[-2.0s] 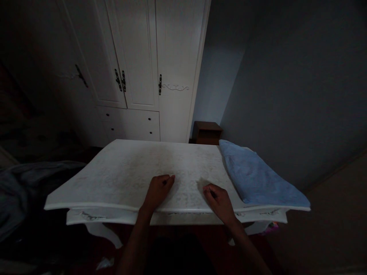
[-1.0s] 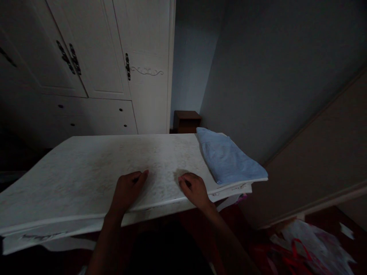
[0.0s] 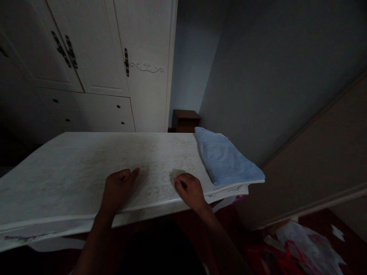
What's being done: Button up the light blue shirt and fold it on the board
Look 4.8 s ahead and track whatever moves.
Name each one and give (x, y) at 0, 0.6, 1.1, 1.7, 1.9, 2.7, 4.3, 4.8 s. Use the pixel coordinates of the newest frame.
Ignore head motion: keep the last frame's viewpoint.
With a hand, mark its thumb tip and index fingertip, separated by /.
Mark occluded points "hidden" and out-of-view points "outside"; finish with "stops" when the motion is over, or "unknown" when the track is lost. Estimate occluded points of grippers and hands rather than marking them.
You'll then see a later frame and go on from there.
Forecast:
light blue shirt: (225, 160) (225, 160) (225, 160) (225, 160) (225, 160) (225, 160) (182, 164) (119, 168)
left hand: (138, 170)/(122, 184) (138, 168)/(123, 184) (136, 170)/(124, 184) (133, 168)/(121, 183) (136, 166)/(128, 180) (213, 172)/(213, 171) (158, 164)/(157, 162) (66, 183)/(63, 185)
right hand: (176, 180)/(175, 187) (176, 180)/(176, 187) (177, 181)/(176, 188) (176, 181)/(175, 187) (175, 181)/(175, 188) (231, 217)/(228, 228) (203, 147)/(201, 146) (137, 145)/(138, 142)

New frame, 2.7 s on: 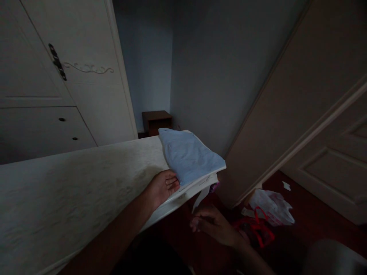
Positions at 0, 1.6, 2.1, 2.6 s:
light blue shirt: (189, 157) (144, 175) (51, 207) outside
left hand: (174, 175)/(174, 175) (103, 188)/(102, 185) outside unknown
right hand: (192, 220)/(191, 231) (165, 150)/(163, 150) (81, 168)/(83, 163) unknown

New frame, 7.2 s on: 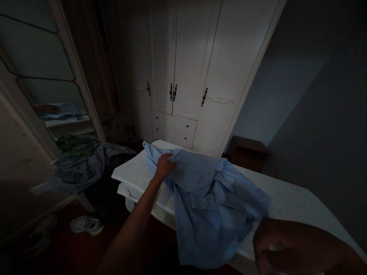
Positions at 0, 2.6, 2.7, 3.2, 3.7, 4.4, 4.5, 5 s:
light blue shirt: (209, 197) (181, 195) (181, 196) (182, 193) (190, 191) (195, 187) stops
left hand: (172, 163)/(171, 154) (142, 147)/(142, 151) (152, 158)/(152, 158) (165, 232)/(163, 223) (180, 230)/(173, 211) (193, 201)/(186, 188) (189, 198)/(185, 185) (208, 197)/(208, 193)
right hand: (255, 252)/(258, 269) (257, 176)/(258, 173) (243, 186)/(239, 179) (194, 228)/(194, 220) (225, 170)/(224, 169) (220, 204)/(216, 206) (217, 204)/(214, 205) (210, 194)/(208, 198)

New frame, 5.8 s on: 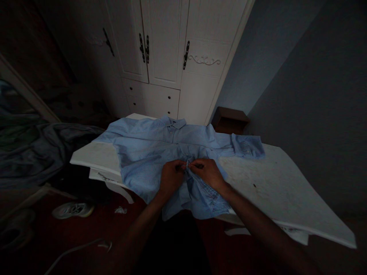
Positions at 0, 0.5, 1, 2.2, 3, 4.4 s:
left hand: (184, 167)/(189, 165) (185, 165)/(190, 163) (178, 169)/(182, 169) (188, 162)/(180, 147) (179, 159)/(182, 149) (181, 155)/(177, 154)
right hand: (189, 165)/(188, 169) (191, 165)/(189, 168) (205, 160)/(206, 163) (186, 156)/(187, 158) (184, 157)/(185, 157) (183, 160)/(177, 155)

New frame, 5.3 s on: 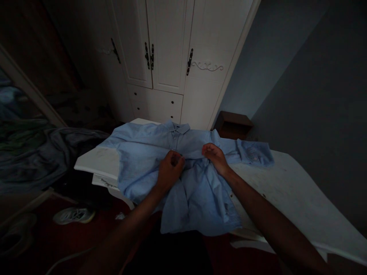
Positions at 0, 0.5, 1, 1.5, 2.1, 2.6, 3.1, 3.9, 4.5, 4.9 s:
left hand: (183, 158)/(181, 159) (185, 161)/(182, 157) (185, 161)/(186, 162) (182, 161)/(188, 156) (186, 164)/(186, 160) (182, 162)/(185, 161) (181, 162)/(185, 161) (176, 161)/(178, 163) (169, 156)/(166, 155) (176, 158)/(175, 153)
right hand: (202, 152)/(202, 151) (197, 159)/(195, 157) (185, 163)/(183, 159) (189, 161)/(190, 162) (188, 162)/(188, 162) (187, 159)/(180, 159) (184, 163)/(181, 160) (196, 159)/(190, 156) (187, 159)/(185, 158) (191, 153)/(190, 157)

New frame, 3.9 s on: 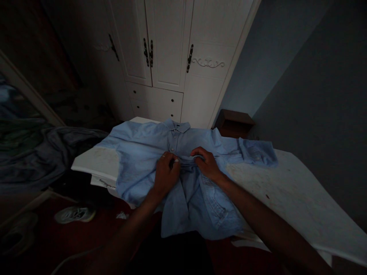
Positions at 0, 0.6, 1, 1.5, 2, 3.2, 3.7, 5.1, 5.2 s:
left hand: (176, 161)/(179, 163) (169, 156)/(166, 155) (176, 158)/(175, 153) (173, 157)/(174, 150) (172, 155)/(170, 150) (174, 156)/(173, 151) (172, 155)/(172, 153) (173, 155)/(170, 153) (173, 154)/(172, 151)
right hand: (196, 159)/(190, 156) (188, 160)/(186, 158) (192, 152)/(191, 157) (178, 157)/(166, 153) (174, 158)/(172, 155) (176, 156)/(174, 156) (174, 160)/(170, 153) (177, 154)/(180, 158) (179, 153)/(181, 156)

